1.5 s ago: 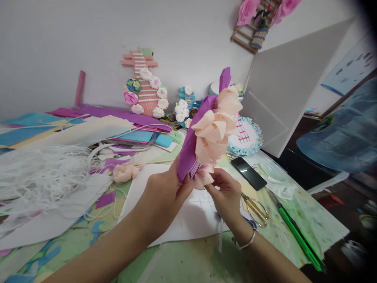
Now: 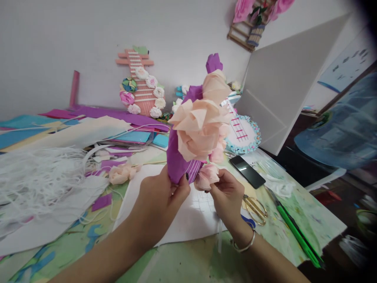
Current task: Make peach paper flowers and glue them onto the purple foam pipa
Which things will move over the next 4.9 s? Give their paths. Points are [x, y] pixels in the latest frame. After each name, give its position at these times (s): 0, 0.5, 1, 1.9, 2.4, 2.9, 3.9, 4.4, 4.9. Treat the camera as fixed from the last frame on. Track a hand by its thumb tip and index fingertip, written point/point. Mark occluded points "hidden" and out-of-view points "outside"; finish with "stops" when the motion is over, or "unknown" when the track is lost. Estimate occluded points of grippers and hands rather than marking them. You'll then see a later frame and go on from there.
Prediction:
purple foam pipa with peach flowers: [196, 132] [205, 129] [201, 133] [195, 136] [189, 136] [178, 139] [182, 139] [182, 136] [191, 141]
right hand: [206, 181]/[207, 179] [205, 179]/[207, 178] [205, 179]/[206, 178] [207, 179]/[205, 175] [206, 177]/[203, 177] [224, 166]/[222, 161] [222, 171]/[218, 165] [208, 179]/[209, 161] [215, 172]/[212, 168]

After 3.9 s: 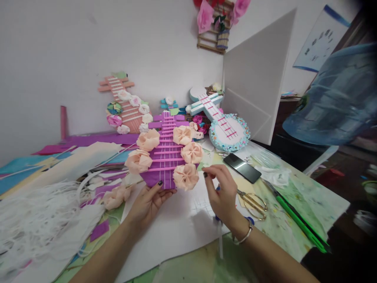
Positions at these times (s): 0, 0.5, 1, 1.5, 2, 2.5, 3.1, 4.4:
purple foam pipa with peach flowers: [167, 153] [166, 150] [175, 153] [175, 153] [175, 153] [173, 155] [174, 156] [179, 149]
left hand: [165, 184]/[166, 179] [167, 183]/[168, 177] [172, 186]/[175, 184] [173, 187]/[176, 185] [173, 187]/[174, 184] [172, 187]/[172, 183] [172, 187]/[172, 183] [174, 195]/[177, 194]
right hand: [207, 177]/[201, 172] [197, 186]/[194, 169] [202, 178]/[199, 174] [204, 178]/[201, 179] [205, 178]/[203, 175] [211, 174]/[207, 171] [203, 178]/[199, 177] [201, 183]/[195, 181]

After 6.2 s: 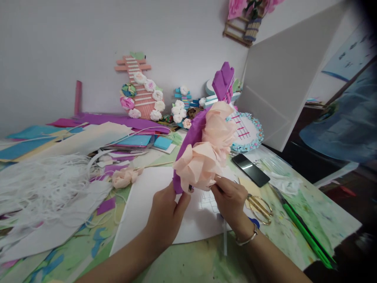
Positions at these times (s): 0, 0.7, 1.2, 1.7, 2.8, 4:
purple foam pipa with peach flowers: [203, 141] [208, 143] [197, 129] [180, 152] [187, 162] [180, 139]
right hand: [216, 179]/[209, 181] [220, 179]/[216, 182] [224, 180]/[220, 174] [220, 174]/[220, 173] [209, 181]/[207, 166] [205, 181]/[202, 166]

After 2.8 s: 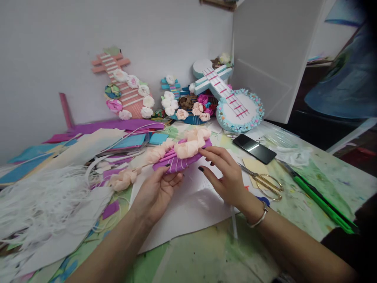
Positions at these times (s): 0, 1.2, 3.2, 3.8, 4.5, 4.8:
purple foam pipa with peach flowers: [180, 152] [169, 128] [186, 129] [186, 129] [185, 125] [184, 124]
peach paper flower: [122, 180] [122, 180] [129, 179] [110, 172] [182, 142] [186, 138]
left hand: [169, 167]/[173, 165] [175, 163]/[173, 151] [126, 188]/[136, 175] [112, 174]/[119, 169] [182, 153]/[186, 133] [189, 149]/[190, 137]
right hand: [206, 167]/[200, 151] [202, 168]/[197, 153] [213, 155]/[211, 147] stops

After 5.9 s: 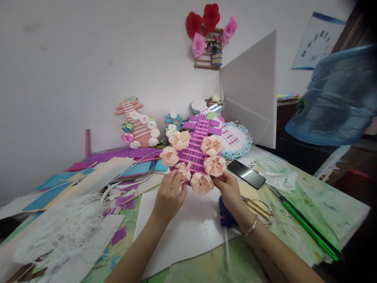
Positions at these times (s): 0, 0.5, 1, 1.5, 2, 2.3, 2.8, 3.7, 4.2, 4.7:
purple foam pipa with peach flowers: [195, 153] [195, 151] [198, 151] [199, 151] [187, 154] [182, 156] [185, 152] [199, 149] [200, 148] [193, 145]
peach paper flower: [183, 171] [184, 172] [180, 169] [177, 179] stops
left hand: [182, 183]/[184, 174] [183, 183]/[187, 176] [178, 180]/[180, 172] [166, 178]/[169, 174] [176, 183]/[176, 176] [173, 180]/[171, 176] [179, 177]/[174, 174] [186, 189]/[186, 179] [187, 189]/[188, 184] [182, 186]/[181, 188]
right hand: [211, 179]/[210, 171] [211, 180]/[210, 171] [212, 179]/[212, 170] [214, 178]/[214, 169] [208, 181]/[207, 174] [213, 175]/[212, 171] [210, 183]/[205, 181] stops

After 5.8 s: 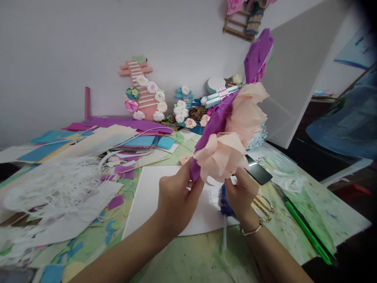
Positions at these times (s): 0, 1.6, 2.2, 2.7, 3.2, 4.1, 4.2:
purple foam pipa with peach flowers: [227, 126] [176, 165] [172, 174] [176, 176] [196, 183] [202, 192] [202, 192]
blue hot glue gun: [226, 203] [235, 206] [254, 194] [250, 194] [228, 220] [219, 219] [220, 219]
left hand: [201, 172]/[203, 165] [159, 163]/[160, 156] [157, 181]/[140, 166] [175, 200]/[147, 169] [172, 214]/[176, 192] [173, 219]/[178, 205] [174, 220]/[178, 206]
right hand: [225, 172]/[222, 173] [244, 214]/[241, 208] [255, 211]/[255, 196] [246, 210]/[242, 199] [229, 237]/[224, 241] [224, 236]/[223, 239] [224, 236]/[226, 241]

